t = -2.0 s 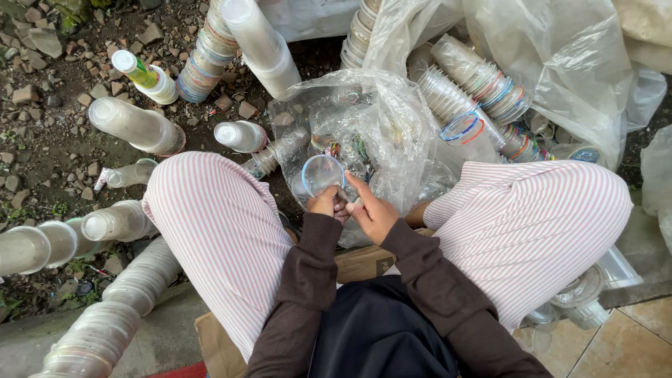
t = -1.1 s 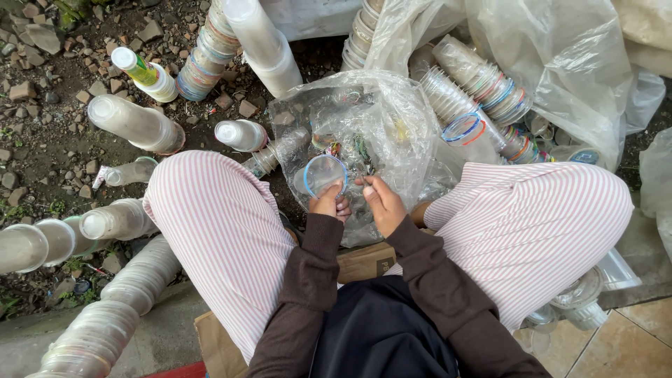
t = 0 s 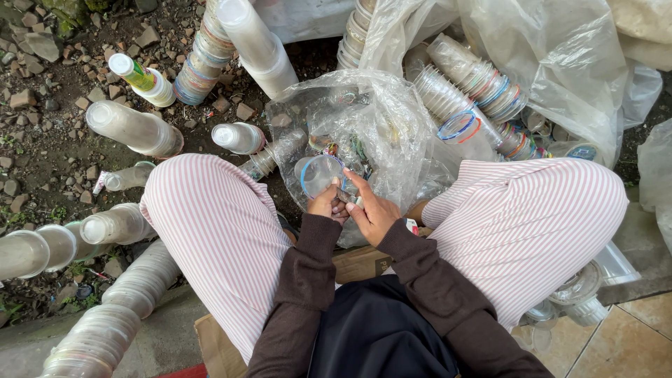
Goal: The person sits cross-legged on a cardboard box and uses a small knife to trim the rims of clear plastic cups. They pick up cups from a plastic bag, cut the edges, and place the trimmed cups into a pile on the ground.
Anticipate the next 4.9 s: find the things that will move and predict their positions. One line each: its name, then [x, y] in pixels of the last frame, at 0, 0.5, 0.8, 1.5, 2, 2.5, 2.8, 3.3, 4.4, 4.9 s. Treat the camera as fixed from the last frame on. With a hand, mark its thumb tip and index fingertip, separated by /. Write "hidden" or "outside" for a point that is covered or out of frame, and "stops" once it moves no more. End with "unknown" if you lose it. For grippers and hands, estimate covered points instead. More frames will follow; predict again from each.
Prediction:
left hand: [338, 178]/[324, 198] [343, 179]/[327, 200] [345, 180]/[327, 200] [347, 186]/[326, 199] [353, 194]/[335, 205] [341, 181]/[325, 202] [334, 179]/[324, 203] [335, 181]/[330, 202] [335, 186]/[336, 197] [335, 188]/[335, 205]
right hand: [352, 205]/[347, 170] [352, 205]/[350, 180] [350, 204]/[350, 183] [353, 203]/[351, 169] [355, 196]/[355, 179] [354, 204]/[348, 173] [353, 205]/[348, 167] [353, 206]/[347, 170] [349, 200]/[344, 179] [348, 202]/[347, 177]

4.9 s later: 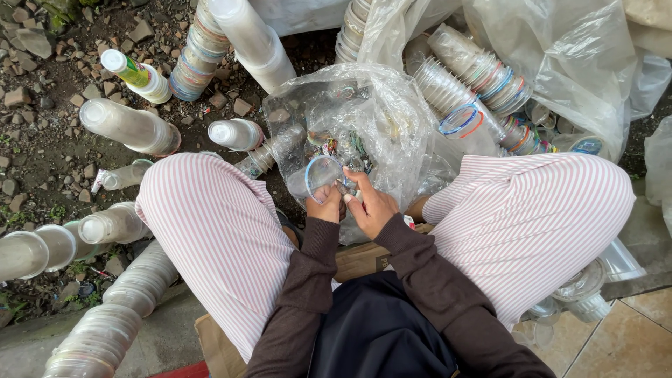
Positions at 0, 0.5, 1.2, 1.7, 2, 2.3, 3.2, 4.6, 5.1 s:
small knife: [350, 192] [350, 194] [352, 191] [352, 192] [354, 192] [354, 192] [378, 180] [348, 194] [345, 200]
left hand: [336, 186]/[336, 202] [333, 184]/[332, 200] [340, 190]/[338, 203] [339, 191]/[339, 203] [339, 191]/[339, 204] [338, 193]/[338, 204] [347, 194]/[341, 207] [325, 182]/[331, 194] [324, 185]/[328, 195]
right hand: [349, 200]/[347, 175] [352, 199]/[345, 178] [351, 200]/[349, 178] [352, 201]/[352, 180] [351, 198]/[354, 185] [350, 199]/[353, 188] [358, 177]/[364, 176] [345, 197]/[345, 174] [343, 205]/[341, 175]

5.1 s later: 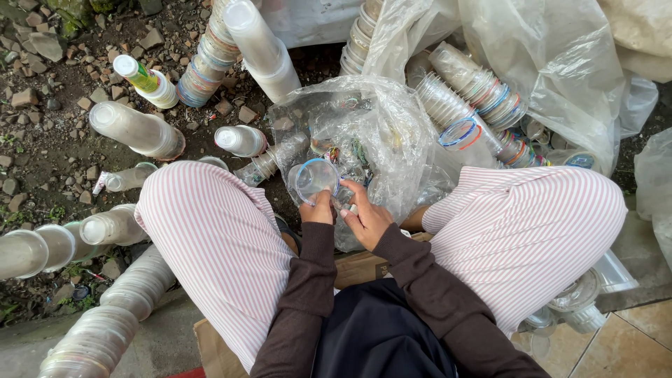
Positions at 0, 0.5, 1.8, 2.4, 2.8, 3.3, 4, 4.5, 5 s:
small knife: [348, 207] [348, 206] [349, 196] [352, 192] [348, 200] [348, 199] [352, 198] [350, 198] [352, 190]
left hand: [326, 191]/[329, 201] [327, 191]/[333, 198] [339, 191]/[343, 207] [336, 186]/[337, 208] [329, 188]/[335, 200] [333, 190]/[339, 202] [327, 193]/[330, 203] [340, 192]/[338, 205] [344, 192]/[341, 203]
right hand: [345, 211]/[344, 181] [345, 211]/[346, 182] [353, 195]/[349, 179] [354, 195]/[349, 188] [347, 205]/[344, 187] [346, 205]/[345, 192] [350, 204]/[345, 184] [349, 205]/[345, 189] [354, 191]/[352, 178]

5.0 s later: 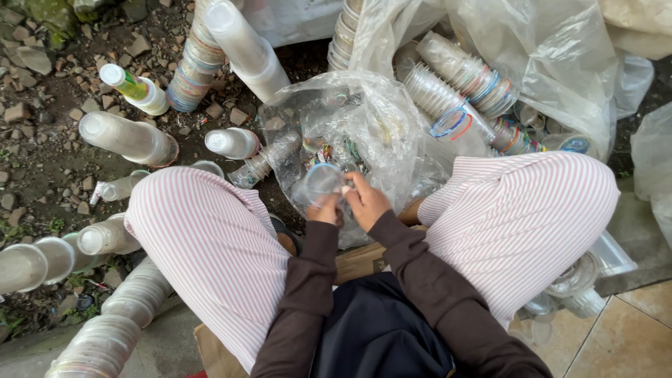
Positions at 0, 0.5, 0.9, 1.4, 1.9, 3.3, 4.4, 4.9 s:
clear plastic cup with blue rim: [319, 186] [317, 181] [314, 182] [315, 181] [316, 182] [319, 184] [335, 185] [319, 185]
small knife: [345, 190] [347, 194] [342, 203] [342, 200] [343, 199] [348, 192] [367, 190] [357, 191]
left hand: [339, 193]/[337, 204] [329, 190]/[333, 202] [328, 189]/[329, 205] [330, 191]/[333, 203] [331, 194]/[334, 203] [335, 196]/[334, 206] [330, 190]/[302, 185] [327, 194]/[330, 201]
right hand: [347, 190]/[345, 178] [353, 194]/[342, 189] [346, 205]/[340, 171] [343, 203]/[338, 181] [344, 202]/[341, 171] [349, 194]/[346, 189] [354, 187]/[361, 186] [358, 184]/[357, 171]

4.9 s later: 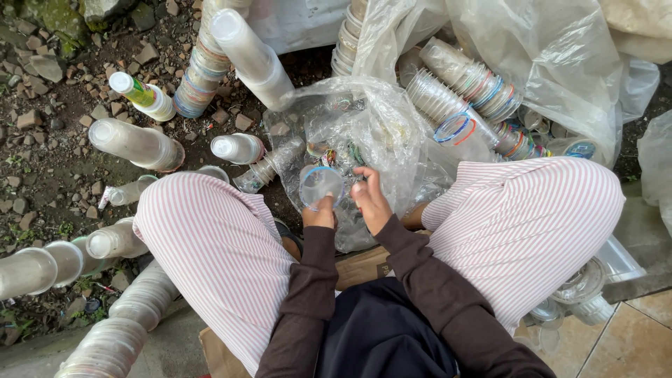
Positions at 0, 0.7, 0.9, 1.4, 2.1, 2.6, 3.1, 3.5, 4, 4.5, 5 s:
clear plastic cup with blue rim: [320, 187] [314, 182] [313, 184] [316, 184] [300, 188] [309, 189] [311, 187] [313, 185] [314, 187] stops
small knife: [358, 192] [340, 203] [340, 203] [340, 200] [350, 191] [342, 204] stops
left hand: [329, 195]/[332, 202] [330, 188]/[332, 202] [332, 194]/[335, 200] [331, 188]/[337, 192] [316, 193]/[320, 205] [329, 192]/[329, 199] [333, 190]/[329, 194] [336, 194]/[328, 202] [338, 195]/[326, 205] [344, 197]/[337, 207] [339, 200]/[329, 208]
right hand: [359, 185]/[358, 172] [338, 210]/[340, 189] [339, 210]/[341, 194] [338, 203]/[341, 194] [350, 190]/[352, 189] [343, 208]/[340, 186] [343, 207]/[338, 176] [343, 207]/[339, 175] [343, 208]/[337, 176] [347, 199]/[342, 180] [346, 206]/[341, 180]

